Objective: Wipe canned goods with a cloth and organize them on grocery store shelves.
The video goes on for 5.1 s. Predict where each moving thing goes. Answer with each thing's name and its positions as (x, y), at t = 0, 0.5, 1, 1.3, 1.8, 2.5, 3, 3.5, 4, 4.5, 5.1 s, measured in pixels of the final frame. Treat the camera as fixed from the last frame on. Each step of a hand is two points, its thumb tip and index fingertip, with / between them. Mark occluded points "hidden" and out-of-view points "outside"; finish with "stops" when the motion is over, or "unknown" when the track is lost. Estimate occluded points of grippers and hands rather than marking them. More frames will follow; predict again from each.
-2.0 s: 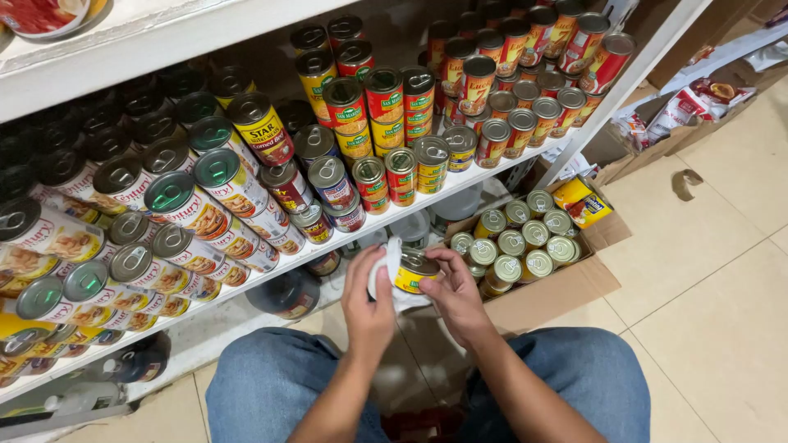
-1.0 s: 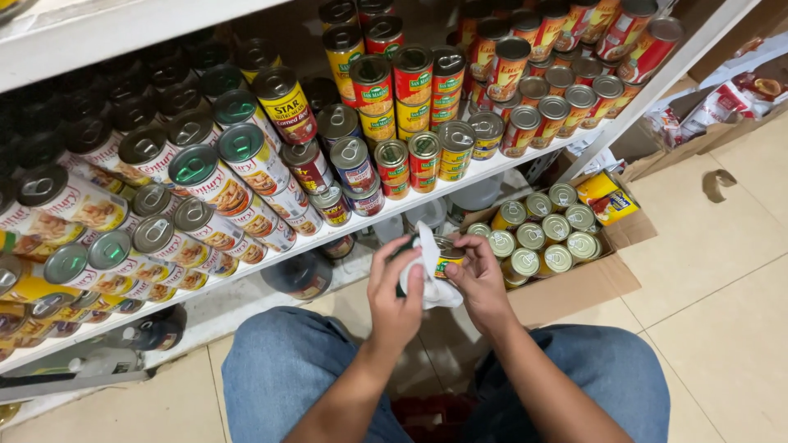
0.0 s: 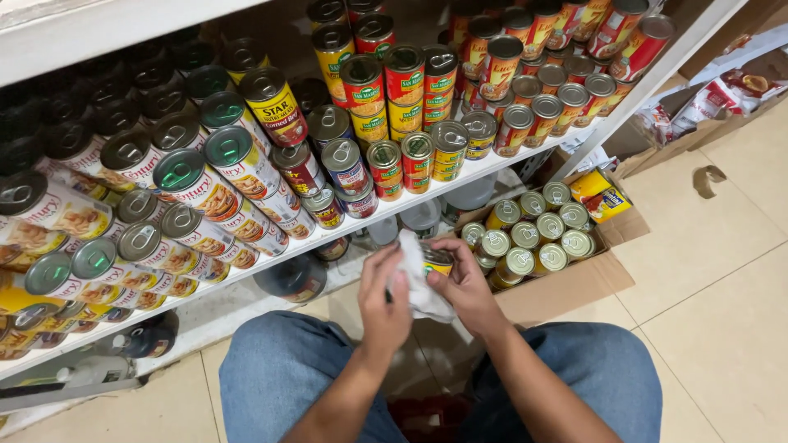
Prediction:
white wiping cloth: (420, 281) (406, 285) (424, 286) (428, 281) (416, 287) (403, 281) (415, 284) (422, 278) (398, 279) (396, 275) (419, 274)
short yellow San Marino can: (437, 262) (419, 265) (438, 262) (441, 265) (429, 269) (422, 265) (430, 262) (433, 259) (419, 271) (414, 264) (425, 254)
left hand: (402, 271)/(400, 252) (382, 263)/(390, 248) (406, 265)/(406, 248) (412, 269)/(410, 251) (397, 261)/(401, 247) (379, 264)/(392, 249) (390, 268)/(392, 249) (402, 271)/(397, 249) (376, 262)/(386, 245) (375, 263)/(377, 243) (403, 271)/(392, 247)
right hand: (429, 274)/(432, 248) (427, 275)/(430, 237) (437, 267)/(427, 249) (456, 255)/(439, 249) (446, 263)/(433, 253) (427, 287)/(429, 241) (430, 286)/(425, 243) (425, 282)/(425, 244) (423, 286)/(418, 250) (426, 282)/(426, 254) (430, 282)/(434, 246)

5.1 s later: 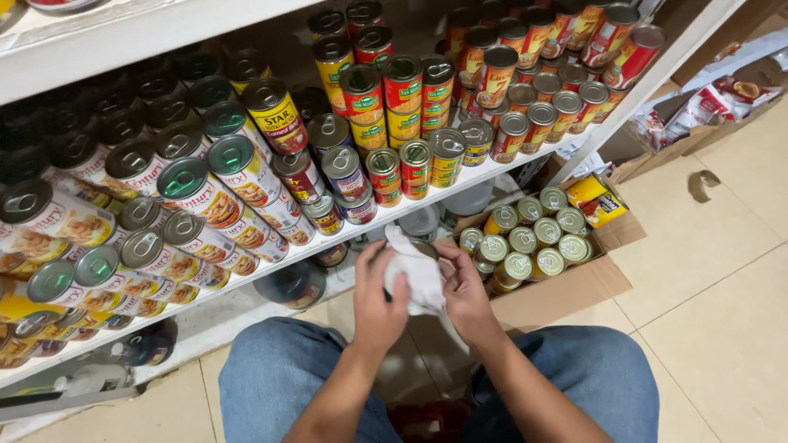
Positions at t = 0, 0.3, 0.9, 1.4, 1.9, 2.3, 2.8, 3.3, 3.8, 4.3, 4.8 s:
white wiping cloth: (417, 276) (391, 284) (417, 290) (419, 284) (419, 278) (420, 276) (417, 279) (417, 294) (396, 285) (424, 285) (396, 280)
short yellow San Marino can: (424, 256) (413, 274) (433, 278) (435, 259) (435, 263) (437, 264) (430, 263) (435, 255) (418, 269) (432, 259) (420, 275)
left hand: (402, 273)/(391, 249) (373, 269)/(386, 250) (408, 293)/(397, 259) (423, 291)/(422, 266) (415, 274)/(407, 257) (422, 280)/(417, 265) (419, 290)/(414, 276) (409, 280)/(402, 260) (377, 257)/(396, 242) (410, 276)/(394, 249) (378, 261)/(391, 240)
right hand: (428, 284)/(432, 248) (421, 295)/(422, 257) (427, 306)/(419, 256) (444, 265)/(424, 255) (448, 265)/(425, 255) (450, 266)/(428, 264) (440, 273)/(423, 263) (428, 277)/(450, 227) (416, 298)/(433, 236) (419, 304)/(442, 236) (417, 291)/(412, 250)

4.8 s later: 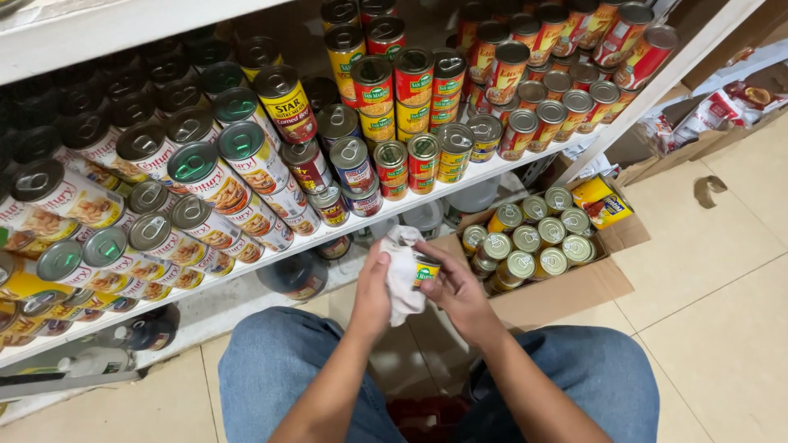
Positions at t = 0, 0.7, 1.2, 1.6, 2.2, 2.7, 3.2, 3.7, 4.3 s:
white wiping cloth: (401, 274) (407, 271) (403, 296) (412, 270) (403, 287) (408, 299) (409, 294) (408, 299) (406, 281)
short yellow San Marino can: (425, 269) (423, 261) (409, 261) (422, 262) (420, 256) (410, 259) (419, 254) (419, 256) (469, 133)
left hand: (383, 255)/(397, 234) (393, 254)/(391, 234) (377, 244)/(411, 242) (395, 255)/(392, 233) (384, 250)/(394, 233) (379, 246)/(413, 244) (385, 248)/(401, 239) (386, 251)/(413, 249) (386, 251)/(412, 249)
right hand: (422, 285)/(418, 245) (434, 281)/(426, 246) (422, 285)/(422, 257) (432, 282)/(432, 252) (420, 288)/(430, 244) (425, 285)/(428, 252) (427, 278)/(433, 247) (430, 282)/(435, 249) (472, 156)/(486, 134)

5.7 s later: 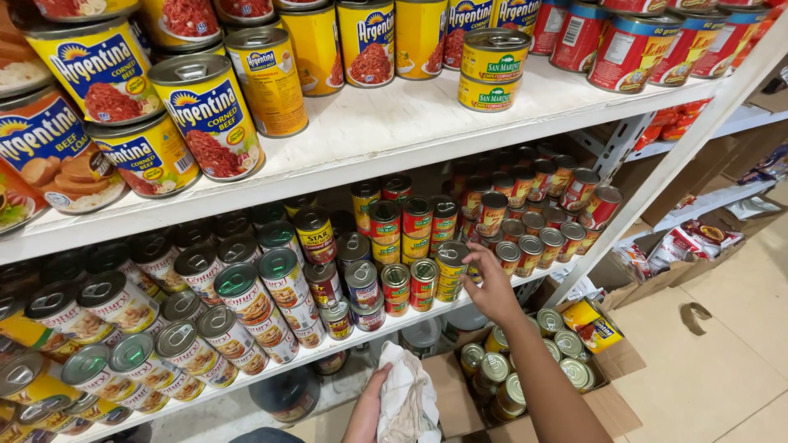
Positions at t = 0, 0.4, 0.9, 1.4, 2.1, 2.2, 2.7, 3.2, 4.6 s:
white wiping cloth: (408, 396) (408, 397) (413, 392) (412, 383) (410, 372) (411, 372) (404, 392) (426, 392) (430, 393)
short yellow San Marino can: (495, 55) (495, 55) (495, 55) (495, 55) (520, 43) (523, 37) (499, 252) (442, 389) (431, 380)
left hand: (389, 365)/(410, 364) (392, 365)/(412, 362) (395, 360)/(414, 359) (392, 359)/(407, 353) (393, 355)/(411, 347) (393, 354)/(412, 347) (389, 360)/(380, 345) (438, 408)/(435, 378) (441, 402)/(437, 385)
right hand: (461, 277)/(466, 261) (467, 284)/(461, 263) (453, 278)/(463, 258) (477, 266)/(497, 246) (493, 44)/(548, 22) (498, 45)/(549, 29) (467, 275)/(535, 228) (427, 404)/(436, 356) (428, 398)/(433, 357)

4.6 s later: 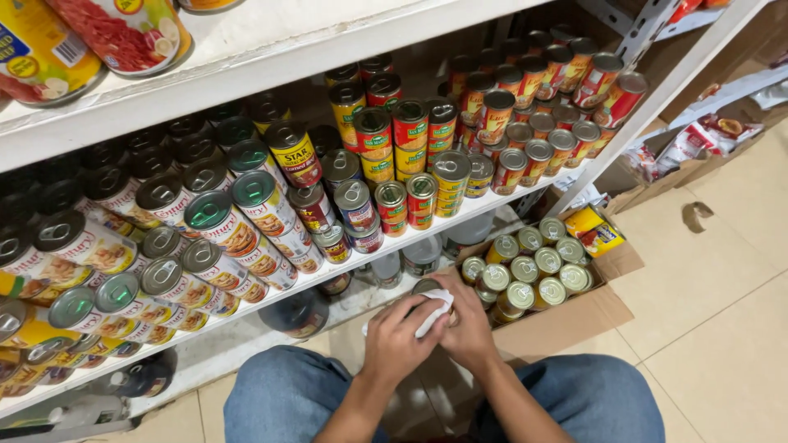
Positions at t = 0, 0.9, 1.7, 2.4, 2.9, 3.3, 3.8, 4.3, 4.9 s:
white wiping cloth: (432, 311) (416, 299) (426, 305) (429, 305) (414, 311) (423, 322) (431, 312) (431, 312) (418, 319)
left hand: (444, 319)/(439, 304) (423, 300)/(420, 288) (434, 316)/(434, 303) (439, 320)/(439, 308) (421, 303)/(418, 292) (430, 308)/(427, 297) (442, 319)/(441, 308) (441, 320)/(441, 307) (426, 305)/(424, 291)

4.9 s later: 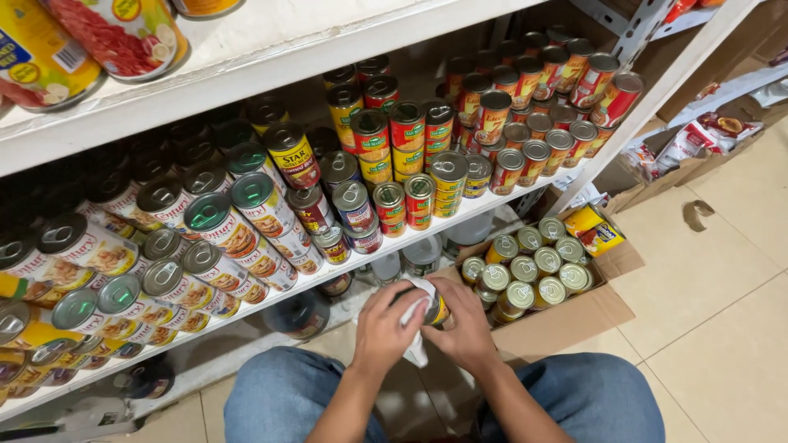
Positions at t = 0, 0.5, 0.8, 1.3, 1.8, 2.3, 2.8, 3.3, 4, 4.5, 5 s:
white wiping cloth: (416, 319) (426, 309) (410, 315) (405, 329) (414, 334) (396, 299) (400, 322) (397, 317) (411, 307) (437, 322) (405, 313)
short yellow San Marino can: (435, 306) (436, 302) (432, 304) (435, 301) (434, 284) (409, 314) (421, 316) (422, 318) (428, 322) (445, 299) (428, 313)
left hand: (424, 305)/(422, 291) (436, 315)/(435, 304) (416, 300)/(413, 289) (401, 288)/(405, 279) (392, 285)/(426, 288) (376, 283)/(413, 283) (387, 287)/(420, 293) (382, 284)/(417, 284) (398, 277)/(419, 270) (419, 306)/(414, 280) (391, 282)/(409, 273)
right hand: (422, 328)/(430, 282) (424, 322)/(431, 279) (419, 326)/(431, 279) (418, 320)/(438, 274) (420, 306)/(450, 263) (401, 343)/(419, 288) (407, 343)/(420, 287) (410, 347)/(421, 290) (418, 346)/(428, 290) (433, 329)/(450, 270) (422, 339)/(438, 279)

